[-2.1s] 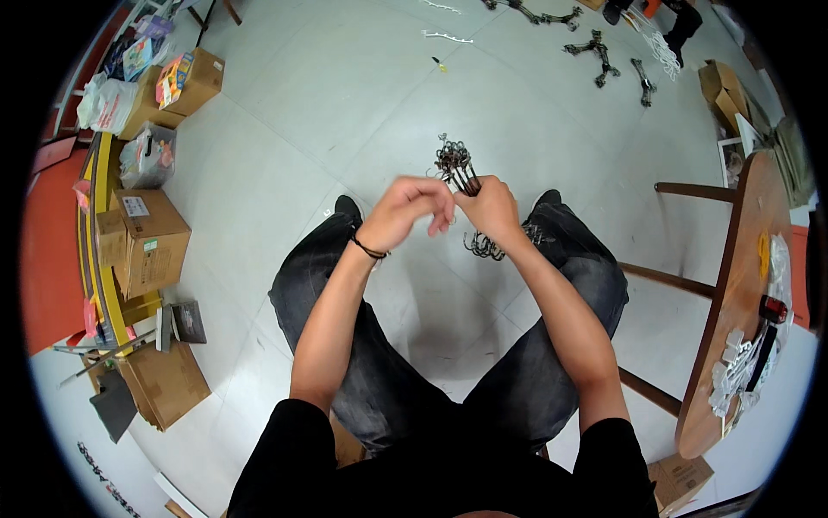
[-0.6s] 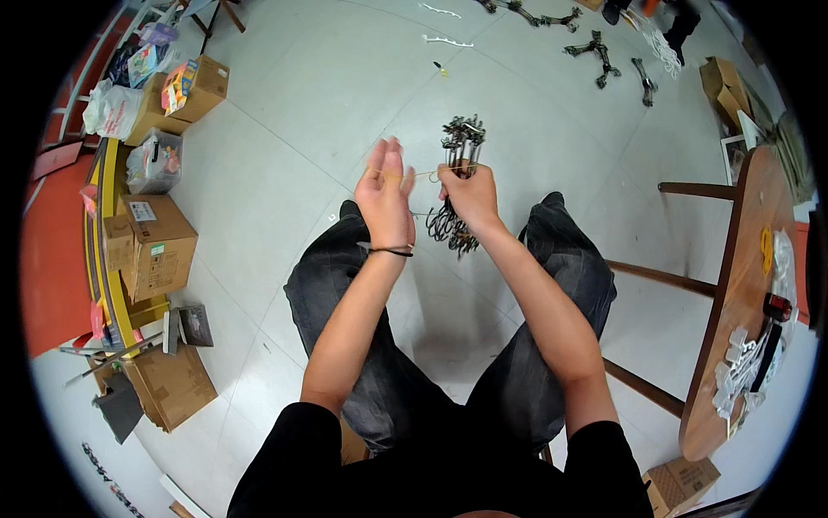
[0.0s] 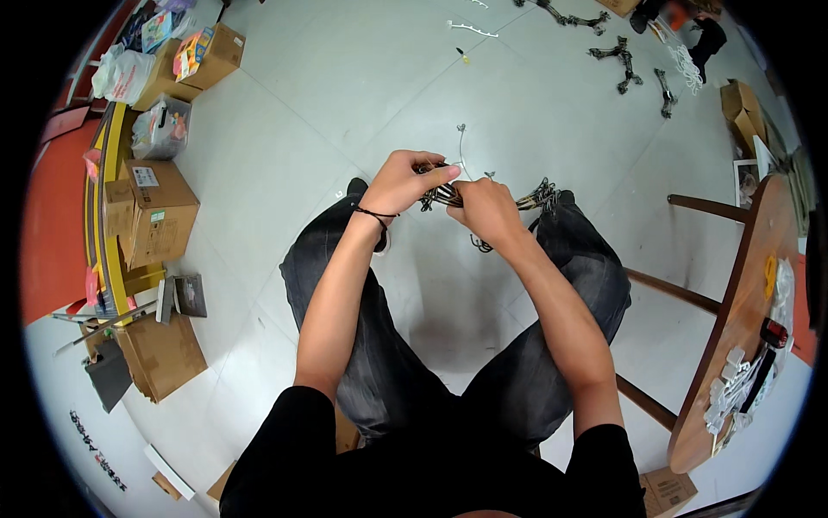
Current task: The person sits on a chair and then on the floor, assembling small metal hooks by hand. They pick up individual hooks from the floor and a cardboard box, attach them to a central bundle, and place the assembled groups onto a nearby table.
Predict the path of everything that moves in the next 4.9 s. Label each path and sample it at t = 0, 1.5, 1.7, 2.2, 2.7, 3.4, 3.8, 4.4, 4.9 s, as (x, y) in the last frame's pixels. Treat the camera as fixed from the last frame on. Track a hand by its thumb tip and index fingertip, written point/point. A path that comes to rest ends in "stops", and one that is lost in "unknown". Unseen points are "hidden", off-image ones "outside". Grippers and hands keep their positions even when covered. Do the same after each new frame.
large bundle of metal clip hangers: (481, 198) (501, 187) (520, 167) (149, 294) outside hidden hidden hidden hidden
small bunch of metal clip hangers: (463, 158) (463, 158) (463, 158) (463, 158) (463, 158) (463, 158) (463, 158) (463, 158) (457, 213)
left hand: (454, 169)/(442, 165) (472, 212)/(481, 179) (495, 223)/(482, 211) (200, 304)/(200, 309) outside (219, 483)/(221, 482) (325, 238)/(325, 230) (439, 256)/(437, 238) (432, 258)/(431, 236)
right hand: (456, 210)/(464, 203) (516, 140)/(518, 155) (534, 130)/(523, 139) (495, 113)/(476, 106) (438, 121)/(429, 121) (476, 170)/(475, 165) (516, 217)/(518, 211) (488, 200)/(489, 195) (473, 237)/(477, 233)

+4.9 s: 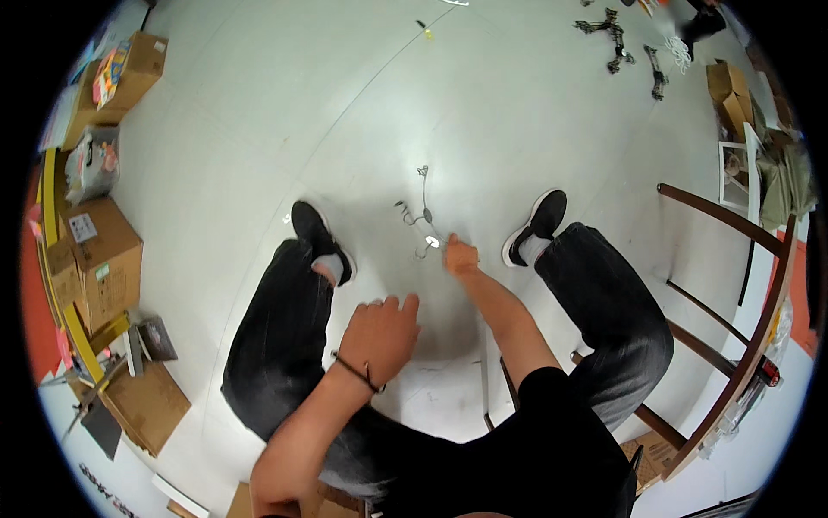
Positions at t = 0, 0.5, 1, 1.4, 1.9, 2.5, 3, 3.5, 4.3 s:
small bunch of metal clip hangers: (428, 227) (460, 249) (448, 253) (390, 216) (447, 220) (492, 226) (422, 197) (427, 192) (399, 185)
left hand: (414, 332)/(410, 302) (417, 298)/(404, 278) (441, 223)/(465, 228) (392, 208)/(406, 221) (447, 237)/(458, 241) (467, 267)/(465, 280) (424, 201)/(422, 230) (426, 191)/(429, 214) (407, 193)/(413, 197)
right hand: (448, 250)/(453, 244) (488, 241)/(491, 250) (479, 297)/(470, 304) (484, 234)/(471, 238) (457, 229)/(443, 210) (473, 224)/(448, 218) (720, 432)/(731, 423) (732, 414)/(744, 406) (715, 443)/(723, 445)

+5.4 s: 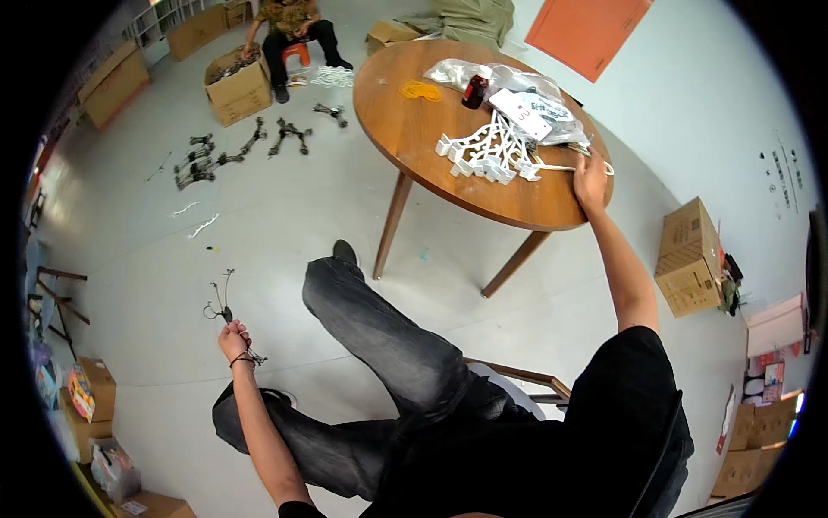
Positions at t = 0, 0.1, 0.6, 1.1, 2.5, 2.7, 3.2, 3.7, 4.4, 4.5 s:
small bunch of metal clip hangers: (229, 319) (226, 323) (232, 350) (250, 322) (122, 422) (115, 394) (111, 353) (117, 217) (159, 32) (156, 33)
wooden chair with blue-grey seat: (515, 386) (515, 386) (515, 386) hidden (414, 352) (384, 324) (349, 185) hidden hidden hidden
left hand: (233, 320)/(240, 319) (229, 328)/(233, 324) (233, 350)/(241, 346) (251, 324)/(259, 328) (119, 415)/(121, 420) (116, 396)/(116, 400) (112, 357)/(113, 359) (122, 212)/(123, 216) (153, 37)/(157, 37) (151, 37)/(154, 37)
right hand: (583, 157)/(593, 150) (578, 156)/(588, 151) (576, 152)/(581, 135) (399, 334)/(372, 325) (451, 342)/(453, 340) (425, 316)/(432, 312) (349, 241)/(347, 253) (244, 54)/(243, 62) (159, 28)/(155, 35) (157, 30)/(152, 37)

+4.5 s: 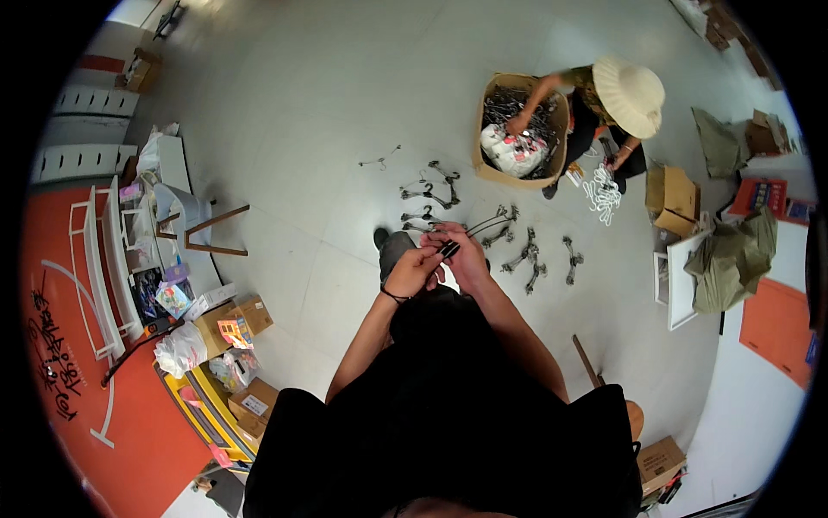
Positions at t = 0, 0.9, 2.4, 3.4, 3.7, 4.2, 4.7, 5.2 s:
small bunch of metal clip hangers: (449, 247) (338, 114) (416, 102) (428, 120) (442, 109) (440, 102) (442, 113) (457, 97)
metal wire clip hanger: (380, 159) (380, 159) (377, 156) (432, 135) (447, 135) stops
metal wire clip hanger: hidden hidden (425, 179) (425, 179) (425, 179) (414, 177) (399, 131) (413, 132)
left hand: (440, 257)/(446, 265) (341, 118)/(345, 120) (415, 102)/(411, 105) (430, 124)/(427, 128) (442, 114)/(443, 118) (441, 105)/(441, 108) (444, 118)/(443, 120) (460, 99)/(461, 100)
right hand: (452, 232)/(438, 227) (338, 101)/(338, 100) (371, 154)/(372, 156) (410, 118)/(415, 117) (420, 156)/(428, 157) (409, 175)/(408, 178) (398, 135)/(388, 139) (407, 123)/(404, 124)

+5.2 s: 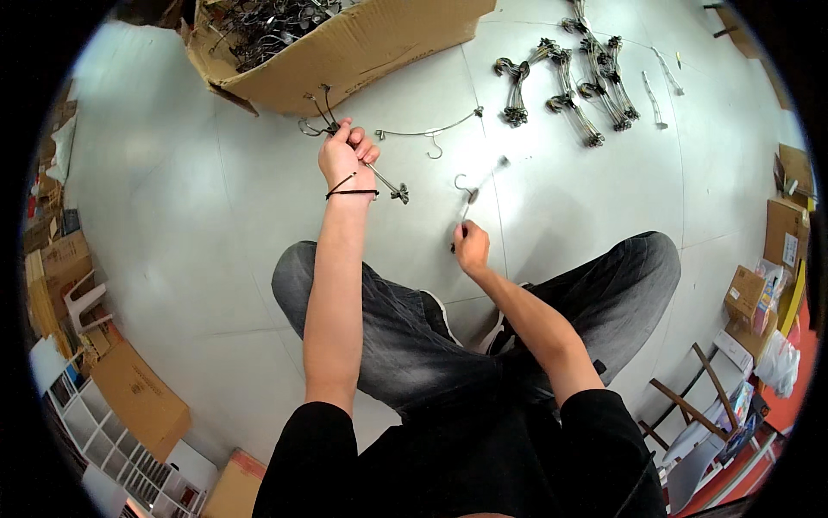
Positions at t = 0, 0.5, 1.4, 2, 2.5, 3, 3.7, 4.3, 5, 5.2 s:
small bunch of metal clip hangers: (344, 137) (297, 166) (401, 152) (431, 138) (521, 132) (592, 151) (705, 252) (678, 243) (668, 166) (661, 154)
metal wire clip hanger: (431, 132) (430, 133) (489, 160) hidden hidden hidden hidden hidden hidden hidden
metal wire clip hanger: (474, 197) (437, 132) (489, 159) hidden hidden hidden hidden hidden hidden hidden
left hand: (345, 125)/(348, 122) (299, 151)/(303, 147) (411, 138)/(416, 140) (448, 141)/(442, 134) (505, 173)/(503, 132) (337, 2)/(335, 1) outside outside outside (381, 2)/outside
right hand: (459, 225)/(462, 230) (467, 132)/(468, 128) (490, 169)/(481, 171) (460, 169)/(463, 152) (511, 128)/(498, 135) (588, 139)/(592, 129) (709, 238)/(706, 236) (685, 228)/(684, 223) (673, 147)/(669, 151) (670, 135)/(668, 140)

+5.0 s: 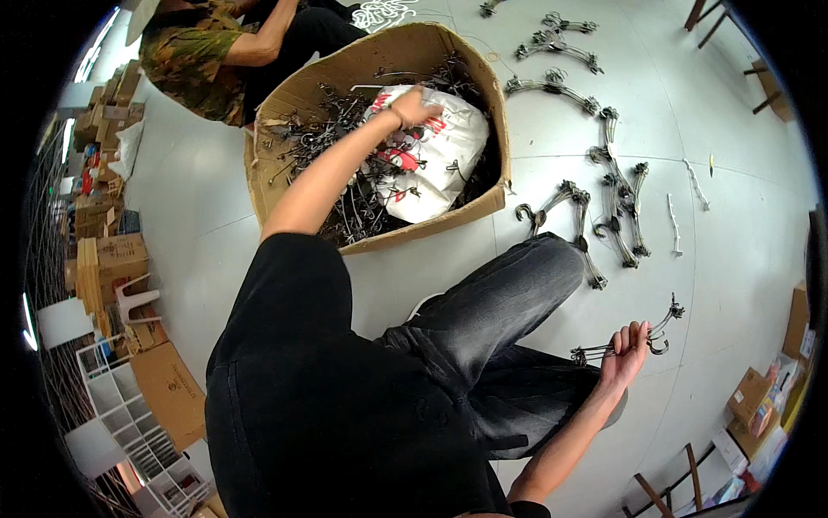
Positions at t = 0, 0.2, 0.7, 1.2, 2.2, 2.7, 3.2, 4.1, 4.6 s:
small bunch of metal clip hangers: (634, 339) (634, 325) (638, 304) (634, 297) (639, 310) (638, 314) (642, 323) (635, 308) (642, 334)
white plastic bag with red print: (427, 149) (427, 149) (427, 149) (427, 149) (429, 143) (431, 142) (424, 130) (415, 126) (420, 142)
left hand: (433, 110)/(420, 92) (411, 164)/(416, 148) (418, 206)/(412, 196) (383, 202)/(397, 196) (413, 214)/(404, 201) (418, 204)/(409, 197) (378, 181)/(378, 172) (365, 171)/(365, 166) (383, 186)/(383, 182)
right hand: (645, 321)/(641, 325) (650, 306)/(645, 312) (649, 279)/(645, 295) (649, 272)/(645, 288) (655, 288)/(650, 303) (656, 292)/(650, 307) (660, 303)/(654, 320) (649, 283)/(646, 300) (652, 310)/(650, 324)

